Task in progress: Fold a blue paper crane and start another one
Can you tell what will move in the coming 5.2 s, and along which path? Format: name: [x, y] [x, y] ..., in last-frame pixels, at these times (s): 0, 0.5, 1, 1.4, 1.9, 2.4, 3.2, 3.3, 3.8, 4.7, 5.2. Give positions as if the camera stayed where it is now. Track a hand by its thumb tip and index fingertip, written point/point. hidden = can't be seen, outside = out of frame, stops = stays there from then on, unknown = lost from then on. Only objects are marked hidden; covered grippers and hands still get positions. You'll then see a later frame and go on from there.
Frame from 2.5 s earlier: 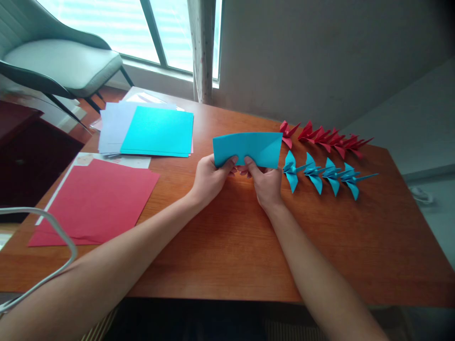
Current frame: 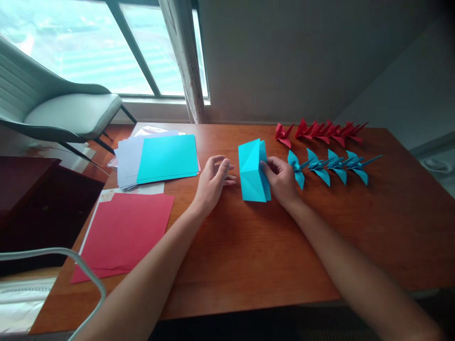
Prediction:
creased blue origami paper: [253, 170] [242, 182] [245, 170] [245, 168] [247, 167] [247, 167] [248, 162] [249, 162] [245, 153] [244, 172] [246, 171]
left hand: [231, 160]/[229, 161] [256, 183]/[252, 172] [233, 168]/[232, 169] [229, 164]/[230, 166] [232, 163]/[230, 162] [234, 167]/[235, 162] [225, 163]/[228, 163] [226, 172]/[229, 164] [233, 165]/[230, 166] [244, 179]/[245, 180] [245, 178]/[244, 182]
right hand: [259, 163]/[259, 171] [249, 184]/[244, 174] [265, 161]/[266, 165] [265, 161]/[263, 163] [268, 159]/[267, 161] [265, 160]/[261, 160] [276, 157]/[271, 161] [272, 161]/[268, 162] [260, 164]/[263, 168] [247, 180]/[247, 179] [247, 180]/[251, 180]

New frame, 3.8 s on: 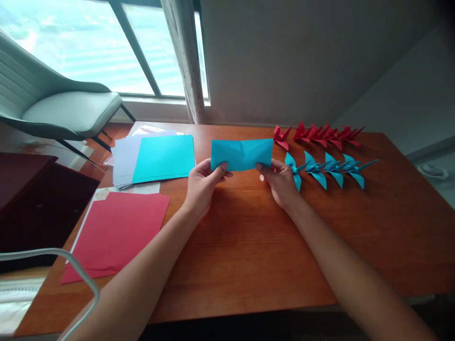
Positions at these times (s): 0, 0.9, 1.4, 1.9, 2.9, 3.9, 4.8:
creased blue origami paper: [242, 154] [241, 174] [243, 172] [243, 171] [242, 172] [246, 169] [242, 207]
left hand: [229, 166]/[227, 166] [241, 180]/[242, 181] [241, 180]/[240, 183] [241, 179]/[238, 183] [240, 179]/[237, 185] [246, 181]/[238, 172] [247, 184]/[250, 176]
right hand: [256, 166]/[260, 170] [243, 181]/[243, 181] [243, 181]/[247, 181] [244, 181]/[249, 183] [243, 181]/[247, 182] [255, 169]/[250, 169] [243, 193]/[238, 181]

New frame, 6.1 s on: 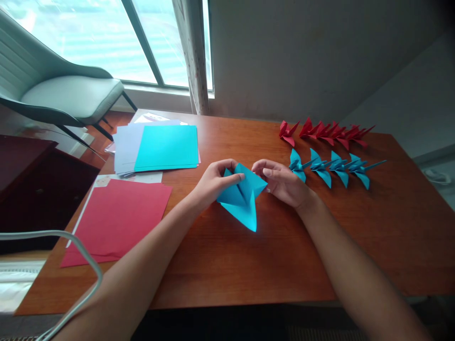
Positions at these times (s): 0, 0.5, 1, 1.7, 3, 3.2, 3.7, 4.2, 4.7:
creased blue origami paper: [242, 194] [238, 188] [240, 189] [244, 189] [237, 175] [238, 175] [238, 176] [237, 178] [236, 180]
left hand: [246, 176]/[238, 178] [244, 171]/[235, 174] [243, 169]/[234, 172] [240, 169]/[234, 172] [219, 163]/[223, 149] [221, 169]/[224, 153] [224, 172]/[226, 168] [234, 177]/[232, 172] [237, 180]/[239, 172]
right hand: [263, 172]/[256, 171] [263, 176]/[261, 174] [264, 174]/[262, 174] [258, 168]/[258, 175] [256, 170]/[256, 160] [257, 170]/[256, 160] [256, 170]/[257, 156] [257, 172]/[254, 158] [259, 171]/[254, 160]

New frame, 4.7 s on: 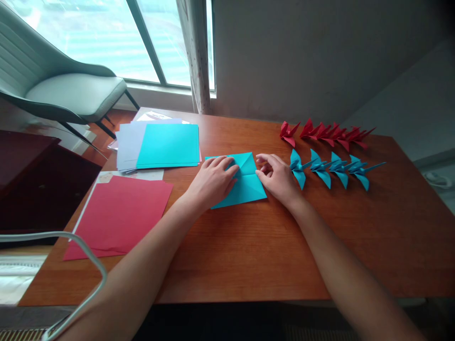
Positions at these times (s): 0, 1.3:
left hand: [237, 179]/[239, 171] [239, 180]/[236, 159]
right hand: [259, 171]/[255, 159] [239, 186]/[241, 162]

